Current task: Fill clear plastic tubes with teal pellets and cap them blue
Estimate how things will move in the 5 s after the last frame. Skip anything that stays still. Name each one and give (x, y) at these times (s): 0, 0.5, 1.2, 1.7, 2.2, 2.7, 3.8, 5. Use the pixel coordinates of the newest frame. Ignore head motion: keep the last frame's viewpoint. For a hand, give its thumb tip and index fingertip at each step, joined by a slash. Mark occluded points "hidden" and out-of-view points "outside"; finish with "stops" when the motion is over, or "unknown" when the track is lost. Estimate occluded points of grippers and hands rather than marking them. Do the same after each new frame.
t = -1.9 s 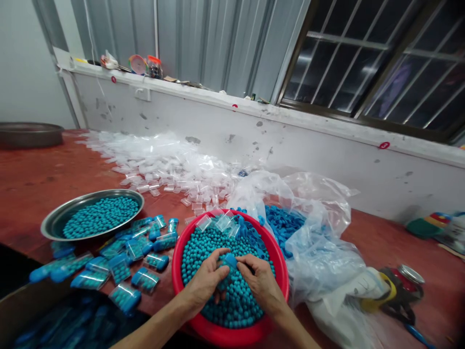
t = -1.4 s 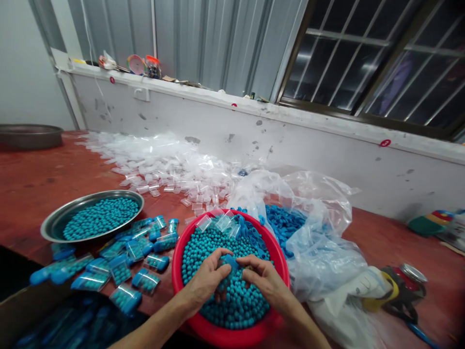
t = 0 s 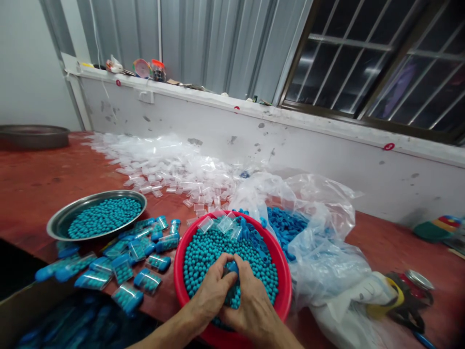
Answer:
clear plastic tube: (231, 284) (196, 261) (168, 247) stops
blue tube cap: (232, 267) (203, 248) (159, 249) stops
clear plastic tube: hidden (235, 232) (227, 243) (231, 267) (233, 264) (220, 264) (201, 258) (220, 271)
left hand: (239, 274)/(240, 265) (204, 251)/(205, 240) (225, 252)/(226, 245) (226, 277)/(226, 270) (243, 260)/(239, 260) (229, 259)/(227, 257) (210, 247)/(207, 251) (230, 262)/(228, 252)
right hand: (221, 306)/(232, 256) (225, 282)/(226, 246) (231, 248)/(226, 246) (251, 271)/(245, 264) (250, 272)/(243, 264) (240, 263)/(229, 252) (217, 256)/(214, 258) (234, 263)/(229, 274)

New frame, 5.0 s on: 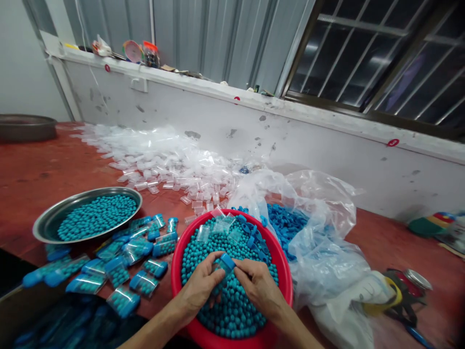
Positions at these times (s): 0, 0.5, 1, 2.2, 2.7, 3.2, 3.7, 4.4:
clear plastic tube: (220, 276) (223, 276) (222, 279) (229, 280) (207, 271) (137, 266) stops
blue tube cap: (227, 262) (230, 262) (229, 267) (231, 267) (213, 259) (151, 258) stops
left hand: (231, 268)/(228, 255) (231, 266)/(229, 255) (232, 270)/(231, 259) (239, 276)/(242, 261) (213, 262)/(215, 250) (196, 252)/(202, 241) (224, 268)/(229, 261) (241, 265)/(238, 260)
right hand: (235, 268)/(229, 278) (239, 268)/(231, 275) (237, 272)/(233, 282) (220, 306)/(231, 247) (221, 299)/(226, 248) (237, 239)/(230, 236) (231, 257)/(226, 265) (239, 251)/(238, 252)

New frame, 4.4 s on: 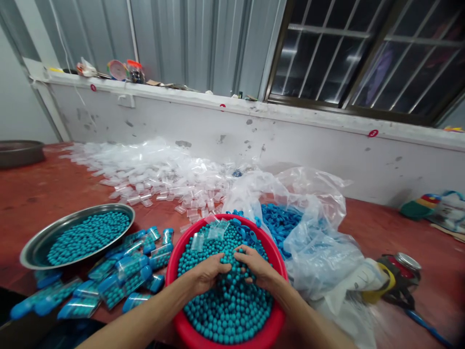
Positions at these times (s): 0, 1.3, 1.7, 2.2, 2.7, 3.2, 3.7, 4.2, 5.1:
clear plastic tube: (225, 270) (221, 300) (219, 294) (219, 299) (220, 297) (216, 289) stops
left hand: (235, 270)/(233, 265) (232, 294)/(228, 294) (230, 279)/(226, 283) (233, 283)/(229, 286) (230, 282)/(229, 286) (224, 272)/(223, 279) (224, 270)/(222, 278) stops
right hand: (233, 255)/(232, 257) (232, 309)/(232, 298) (231, 288)/(227, 277) (233, 295)/(234, 291) (230, 295)/(230, 288) (246, 256)/(243, 253) (246, 251)/(241, 257) (258, 247)/(255, 252) (245, 264)/(239, 260)

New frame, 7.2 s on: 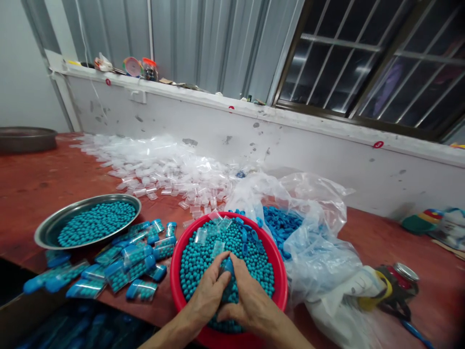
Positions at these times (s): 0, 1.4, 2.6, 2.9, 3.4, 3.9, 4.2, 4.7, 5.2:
clear plastic tube: (227, 281) (142, 271) stops
blue tube cap: (227, 264) (149, 264) stops
clear plastic tube: (218, 249) hidden (225, 281) (222, 287) (217, 277) (218, 273) (219, 276) (220, 276) (225, 273)
left hand: (233, 271)/(232, 253) (198, 261)/(204, 251) (236, 274)/(233, 279) (234, 279)/(229, 282) (227, 268)/(222, 272) (228, 266)/(224, 269) (229, 266)/(226, 258) (228, 263)/(227, 260) (230, 265)/(230, 251)
right hand: (220, 310)/(228, 255) (230, 256)/(220, 245) (236, 283)/(231, 274) (242, 289)/(241, 285) (244, 250)/(240, 252) (231, 263)/(222, 261) (230, 265)/(225, 267) (238, 271)/(232, 257) (219, 304)/(225, 251)

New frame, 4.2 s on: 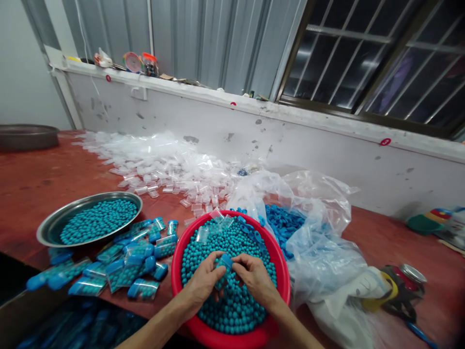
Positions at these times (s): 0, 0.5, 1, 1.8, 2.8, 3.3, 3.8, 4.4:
clear plastic tube: (221, 275) (221, 276) (227, 273) (154, 242) hidden hidden hidden hidden
blue tube cap: (227, 261) (228, 263) (228, 257) (160, 232) hidden hidden hidden hidden
clear plastic tube: (202, 235) (202, 235) (202, 235) (202, 235) (211, 249) (218, 262) (218, 278) (220, 281)
left hand: (230, 266)/(228, 258) (230, 263)/(229, 260) (232, 265)/(232, 250) (162, 235)/(161, 225) (213, 249)/(220, 244) (223, 258)/(224, 255) (232, 270)/(230, 280) (233, 268)/(227, 273)
right hand: (232, 264)/(227, 266) (240, 271)/(234, 257) (220, 305)/(227, 250) (217, 257)/(208, 238) (229, 288)/(229, 287) (220, 266)/(216, 262) (228, 285)/(221, 270) (245, 238)/(241, 225)

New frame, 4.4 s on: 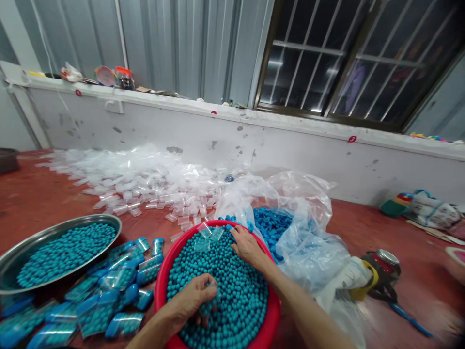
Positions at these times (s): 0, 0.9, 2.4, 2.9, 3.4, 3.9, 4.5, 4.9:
clear plastic tube: (209, 301) (209, 289) (200, 286) (197, 284) (202, 288) (203, 293) (203, 295) (207, 287)
blue tube cap: hidden hidden hidden (225, 284) (217, 271) (210, 277) (209, 280) (211, 271)
left hand: (221, 284)/(216, 290) (218, 280)/(215, 278) (204, 279)/(206, 273) (203, 271)/(204, 268) (210, 278)/(209, 275) (212, 280)/(212, 268) (212, 276)/(212, 270) (211, 276)/(212, 265)
right hand: (233, 248)/(229, 235) (246, 232)/(241, 224) (223, 270)/(218, 270) (242, 285)/(225, 281) (220, 277)/(215, 272) (217, 277)/(209, 279) (224, 280)/(217, 264) (208, 314)/(211, 264)

